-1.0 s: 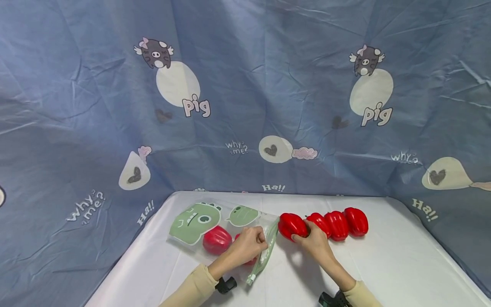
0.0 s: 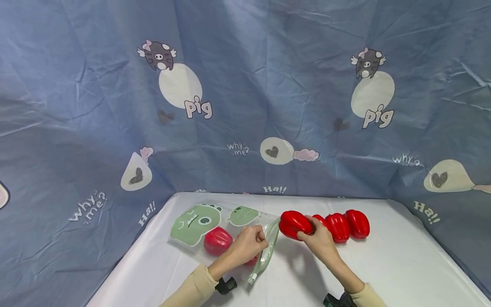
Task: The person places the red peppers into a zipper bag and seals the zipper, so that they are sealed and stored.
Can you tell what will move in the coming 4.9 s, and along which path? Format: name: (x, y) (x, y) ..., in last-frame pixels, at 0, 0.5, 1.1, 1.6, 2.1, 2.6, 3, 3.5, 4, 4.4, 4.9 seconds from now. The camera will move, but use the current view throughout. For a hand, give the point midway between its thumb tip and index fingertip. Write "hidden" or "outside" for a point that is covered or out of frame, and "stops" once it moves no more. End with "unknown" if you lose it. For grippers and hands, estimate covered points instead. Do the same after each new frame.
red bell pepper: (295, 225) (291, 228) (287, 236) (282, 246) (278, 250) (274, 255) (272, 256) (267, 256) (265, 256) (262, 257) (257, 257)
red bell pepper: (218, 241) (218, 241) (218, 241) (218, 241) (218, 241) (215, 241) (214, 240) (210, 238) (209, 238) (206, 237) (201, 235)
red bell pepper: (245, 251) (245, 251) (245, 251) (245, 251) (245, 251) (242, 249) (240, 248) (234, 247) (232, 247) (228, 246) (224, 245)
right hand: (299, 225) (294, 228) (289, 235) (282, 245) (278, 248) (273, 252) (271, 251) (269, 253) (269, 251) (267, 252) (259, 255)

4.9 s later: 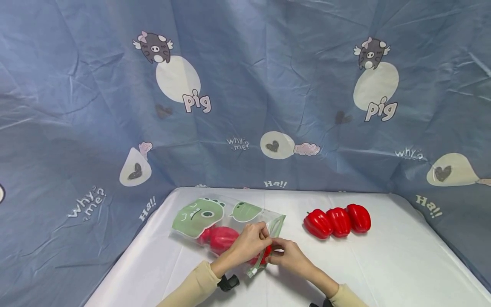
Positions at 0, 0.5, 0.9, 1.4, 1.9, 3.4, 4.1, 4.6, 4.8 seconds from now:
right hand: (259, 250) (256, 251) (256, 252) (261, 246) (275, 235) (312, 214) (317, 223) (310, 225) (311, 227)

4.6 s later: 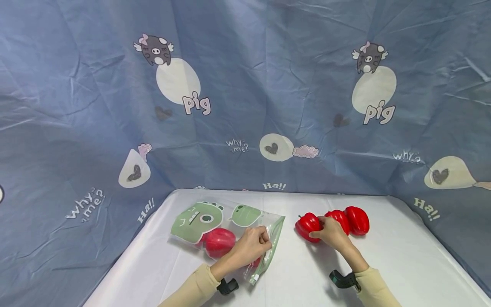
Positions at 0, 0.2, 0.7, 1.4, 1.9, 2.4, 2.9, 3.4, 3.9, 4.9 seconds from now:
red bell pepper: (310, 228) (309, 228) (310, 227) (308, 225) (305, 225) (303, 225) (299, 230) (291, 238) (285, 240) (274, 237)
right hand: (309, 227) (310, 229) (310, 232) (308, 226) (308, 225) (306, 225) (300, 229) (291, 236) (284, 239) (278, 238)

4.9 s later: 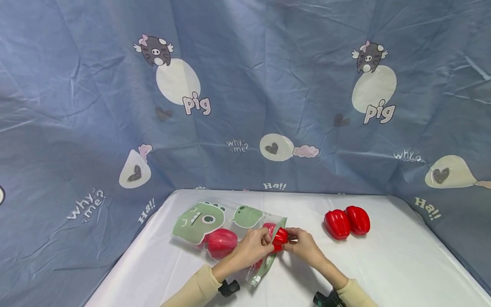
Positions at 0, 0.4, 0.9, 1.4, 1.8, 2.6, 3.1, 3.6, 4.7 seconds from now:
red bell pepper: (275, 237) (272, 236) (267, 234) stops
right hand: (279, 238) (277, 237) (272, 237) (272, 237) (272, 237) (286, 229) (298, 222) (314, 219) (336, 219)

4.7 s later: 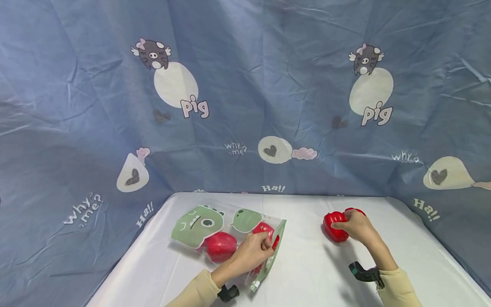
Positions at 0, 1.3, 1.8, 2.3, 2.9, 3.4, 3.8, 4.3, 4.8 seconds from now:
red bell pepper: (336, 227) (332, 225) (330, 224) (330, 223) (329, 222) (329, 221) (327, 222) (322, 221) (316, 222)
right hand: (335, 221) (331, 229) (328, 227) (328, 225) (329, 223) (329, 222) (327, 222) (321, 223) (316, 223)

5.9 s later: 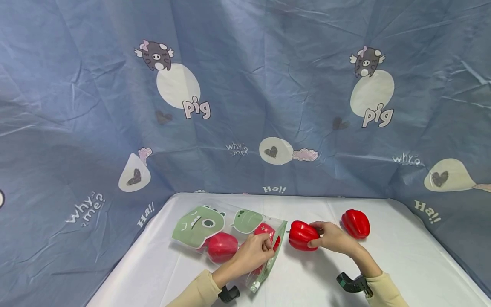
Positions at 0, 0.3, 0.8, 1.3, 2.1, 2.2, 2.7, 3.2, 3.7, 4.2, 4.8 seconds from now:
red bell pepper: (266, 238) (266, 238) (266, 238) (266, 238) (260, 235) (258, 234) (255, 234) (253, 233) (251, 232) (249, 232) (247, 230)
red bell pepper: (305, 235) (301, 241) (294, 244) (293, 243) (287, 246) (284, 245) (280, 244) (275, 242) (270, 240) (269, 239) (264, 237)
right hand: (304, 237) (301, 242) (295, 245) (293, 244) (286, 244) (284, 243) (284, 245) (278, 244) (277, 241) (276, 240) (273, 241)

